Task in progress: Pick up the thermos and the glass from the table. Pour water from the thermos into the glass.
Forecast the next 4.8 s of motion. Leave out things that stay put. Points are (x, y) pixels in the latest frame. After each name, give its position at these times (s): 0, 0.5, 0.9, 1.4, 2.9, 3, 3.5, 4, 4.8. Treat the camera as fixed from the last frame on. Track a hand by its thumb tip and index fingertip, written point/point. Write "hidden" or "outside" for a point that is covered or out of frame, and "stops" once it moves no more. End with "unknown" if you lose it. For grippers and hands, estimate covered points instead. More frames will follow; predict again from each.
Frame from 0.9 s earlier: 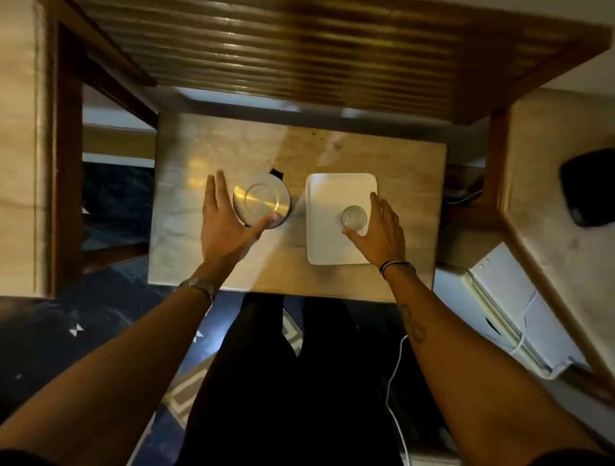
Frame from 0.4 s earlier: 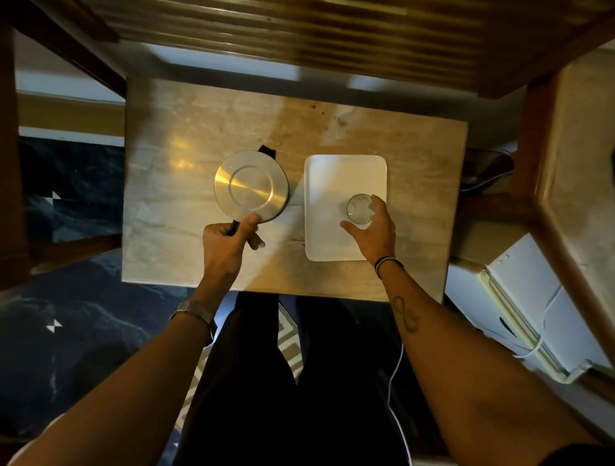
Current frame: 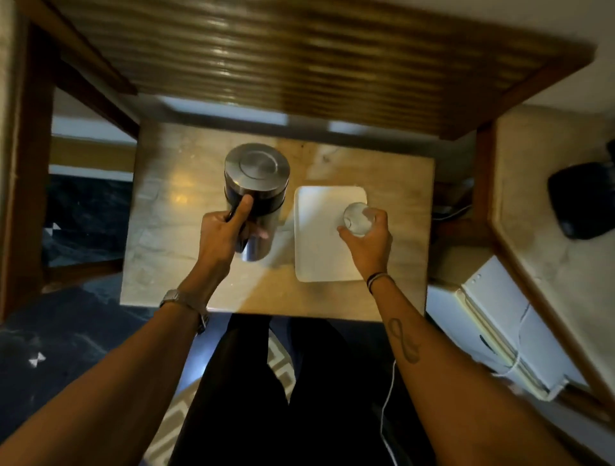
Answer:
clear drinking glass: (357, 220) outside hidden hidden hidden hidden hidden hidden hidden
right hand: (340, 229)/(366, 214) outside unknown

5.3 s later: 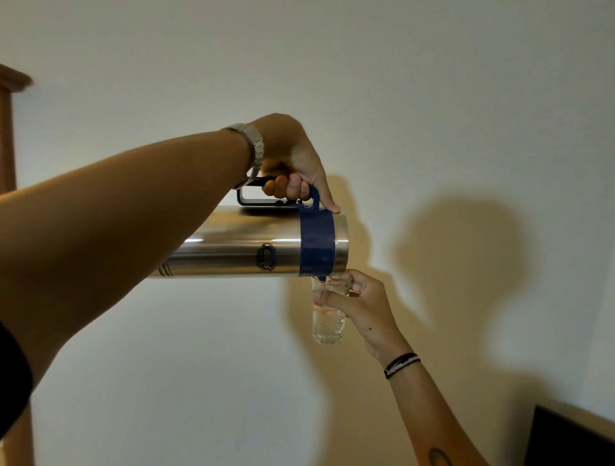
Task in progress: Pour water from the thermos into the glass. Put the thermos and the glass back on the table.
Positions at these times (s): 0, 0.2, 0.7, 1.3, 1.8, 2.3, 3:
steel thermos with blue handle: (248, 242) (240, 264) (258, 305) (261, 311) outside outside outside
clear drinking glass: (330, 310) (334, 309) (334, 287) (340, 288) outside outside outside
left hand: (332, 215)/(301, 184) (316, 207)/(279, 191) (240, 229)/(208, 258) (227, 250)/(207, 285) (200, 445)/outside outside outside
right hand: (316, 297)/(324, 279) (319, 295)/(329, 277) (323, 271)/(333, 258) (330, 279)/(339, 265) outside/(322, 441) outside outside

